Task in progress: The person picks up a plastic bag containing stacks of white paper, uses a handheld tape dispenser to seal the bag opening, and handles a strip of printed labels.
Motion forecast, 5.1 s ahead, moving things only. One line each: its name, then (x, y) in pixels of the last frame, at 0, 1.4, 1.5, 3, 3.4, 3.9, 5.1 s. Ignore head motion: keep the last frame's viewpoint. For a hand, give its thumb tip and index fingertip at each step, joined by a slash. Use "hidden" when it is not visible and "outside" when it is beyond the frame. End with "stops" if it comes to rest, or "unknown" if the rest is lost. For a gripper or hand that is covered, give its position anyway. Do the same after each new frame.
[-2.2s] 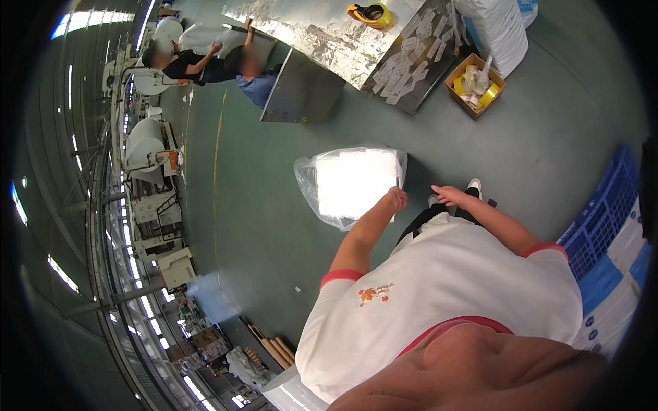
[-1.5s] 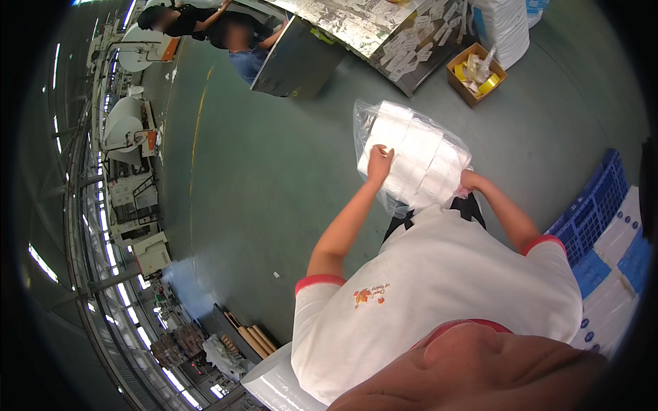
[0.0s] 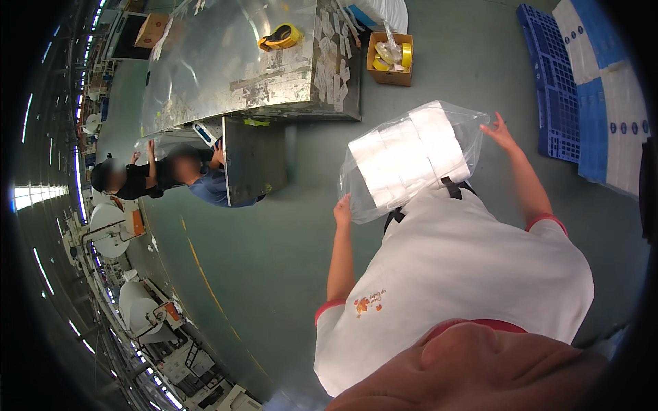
clear plastic bag of white paper stacks: (409, 156) (461, 105) (460, 102) (436, 91) (427, 97) (419, 96) (427, 96)
left hand: (346, 196)/(350, 196) (377, 126)/(382, 126) (377, 119)/(382, 119) (391, 107)/(394, 106) (390, 128)/(395, 126) (369, 117)/(372, 118) (346, 116)/(346, 119)
right hand: (483, 126)/(493, 115) (516, 69)/(514, 71) (516, 66)/(514, 69) (513, 79)/(505, 73) (504, 87)/(502, 88) (512, 79)/(513, 82) (522, 67)/(521, 64)

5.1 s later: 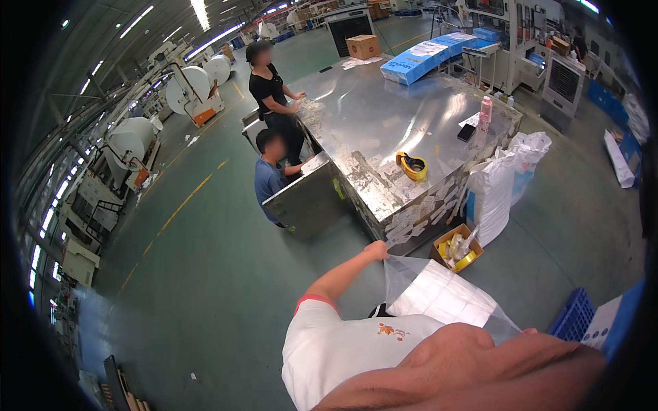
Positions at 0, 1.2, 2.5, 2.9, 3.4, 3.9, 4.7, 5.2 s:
clear plastic bag of white paper stacks: (442, 296) (446, 308) (449, 313) stops
yellow handheld tape dispenser: (412, 165) (412, 165) (421, 168) (441, 198) (457, 262) (473, 295) (454, 335) (460, 331)
left hand: (388, 252)/(386, 254) (427, 327)/(440, 316) (423, 174)/(409, 173) (436, 206)/(440, 205) (440, 278)/(436, 292) (479, 272)/(491, 264) (482, 287)/(479, 286) (481, 295)/(484, 282)
right hand: (520, 336)/(523, 333) (470, 304)/(458, 308) (441, 332)/(432, 339) (452, 275)/(449, 276) (463, 274)/(452, 269) (454, 303)/(463, 294) (447, 337)/(438, 343) (455, 332)/(446, 338)

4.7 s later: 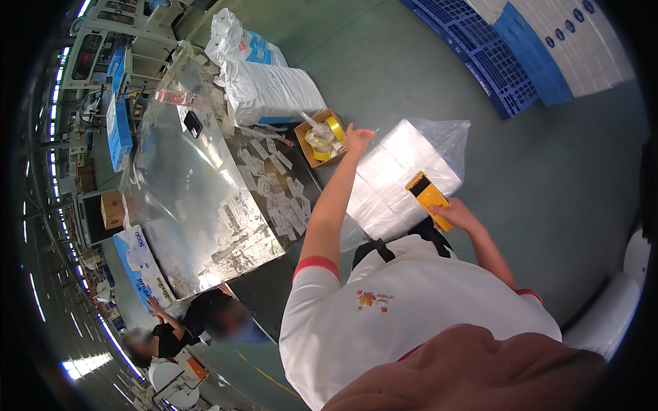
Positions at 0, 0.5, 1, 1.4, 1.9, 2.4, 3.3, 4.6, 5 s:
yellow handheld tape dispenser: (430, 199) (427, 180) (433, 177) (436, 185) (439, 176) (460, 218) (452, 226) (400, 230) (388, 226)
left hand: (372, 133)/(369, 136) (381, 130)/(365, 124) (384, 163)/(386, 159) (377, 140)/(374, 139) (418, 207)/(417, 189) (417, 204)/(417, 181) (434, 205)/(441, 194) (351, 166)/(350, 166) (360, 160)/(355, 161)
right hand: (431, 207)/(435, 214) (426, 194)/(431, 201) (427, 186)/(430, 194) (429, 188)/(430, 199) (429, 181)/(427, 190) (449, 221)/(452, 227) (443, 243)/(451, 235) (408, 233)/(416, 240) (399, 232)/(408, 242)

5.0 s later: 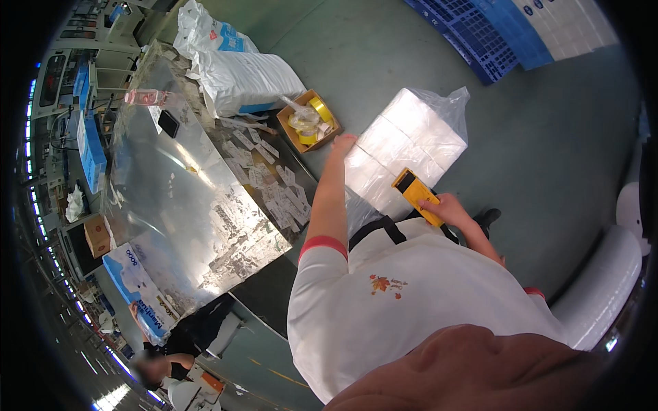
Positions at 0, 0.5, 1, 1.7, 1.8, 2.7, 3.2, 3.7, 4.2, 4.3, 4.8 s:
yellow handheld tape dispenser: (418, 196) (424, 190) (454, 231) (450, 192) (435, 177) (415, 167) (380, 182) (380, 198) (389, 167) (394, 154) (395, 137)
left hand: (355, 137)/(350, 138) (400, 198)/(397, 196) (395, 216)/(406, 197) (344, 198)/(334, 195) (344, 210)/(341, 214) (404, 168)/(397, 165) (371, 209)/(368, 205) (350, 209)/(354, 199) (333, 196)/(335, 195) (341, 185)/(342, 183) (356, 185)/(351, 188)
right hand: (421, 202)/(429, 212) (425, 191)/(430, 203) (455, 232)/(456, 240) (444, 203)/(453, 210) (428, 195)/(439, 197) (427, 186)/(426, 178) (399, 194)/(397, 181) (400, 208)/(400, 193) (389, 176)/(405, 160) (395, 162)/(411, 146) (392, 141)/(409, 129)

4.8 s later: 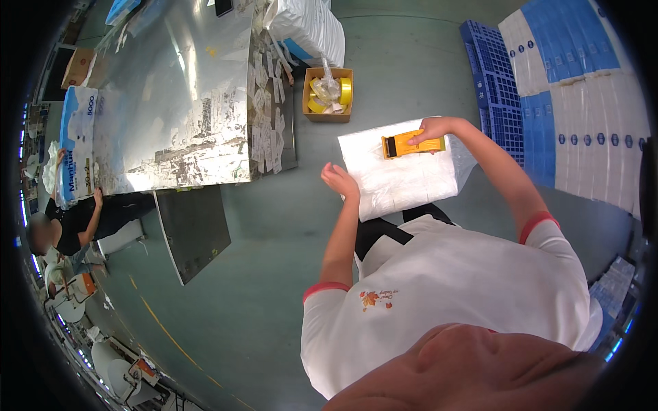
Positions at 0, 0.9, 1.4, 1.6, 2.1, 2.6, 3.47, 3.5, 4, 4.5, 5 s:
yellow handheld tape dispenser: (412, 144) (451, 151) (451, 141) (462, 162) (456, 163) (450, 164) (451, 165) (451, 165) (458, 159) (428, 182) (415, 201)
left hand: (342, 166)/(336, 166) (422, 176)/(403, 160) (418, 176)/(402, 159) (419, 185)/(411, 174) (377, 226)/(376, 228) (378, 231)/(376, 231) (377, 230)/(374, 230) (377, 230)/(375, 230) (374, 226)/(372, 228) (413, 185)/(389, 162) (372, 195)/(380, 190)
right hand: (410, 144)/(426, 147) (456, 156)/(459, 152) (447, 150)/(449, 146) (456, 162)/(459, 161) (478, 195)/(479, 196) (462, 208)/(464, 210) (458, 201)/(460, 202) (458, 200)/(460, 201) (455, 170)/(455, 170) (448, 203)/(448, 188) (439, 217)/(436, 202)

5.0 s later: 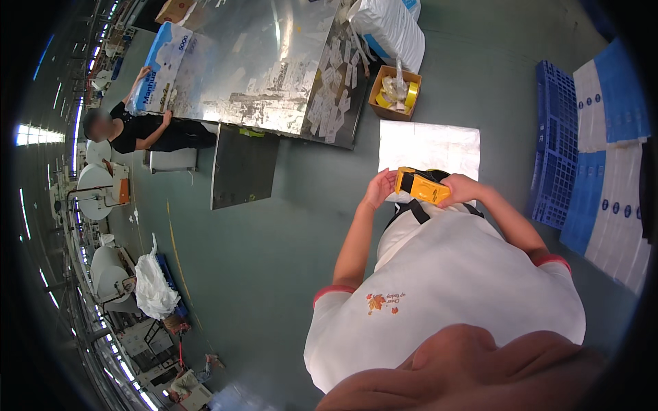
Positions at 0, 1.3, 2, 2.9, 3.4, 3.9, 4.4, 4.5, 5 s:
yellow handheld tape dispenser: (424, 186) (430, 168) (491, 181) (448, 192) (425, 185) (430, 190) (506, 197) (488, 194) (505, 206)
left hand: (390, 172)/(400, 171) (391, 162)/(372, 157) (404, 179)/(391, 165) (412, 174)/(413, 174) (370, 179)/(366, 181) (387, 175)/(369, 171) (388, 180)/(370, 174) (398, 185)/(385, 174) (441, 181)/(424, 164)
right hand: (441, 208)/(444, 195) (425, 172)/(442, 175) (479, 190)/(487, 187) (456, 205)/(468, 203) (421, 188)/(439, 190) (427, 194)/(444, 193) (503, 199)/(509, 201) (483, 198)/(491, 197) (500, 203)/(500, 209)

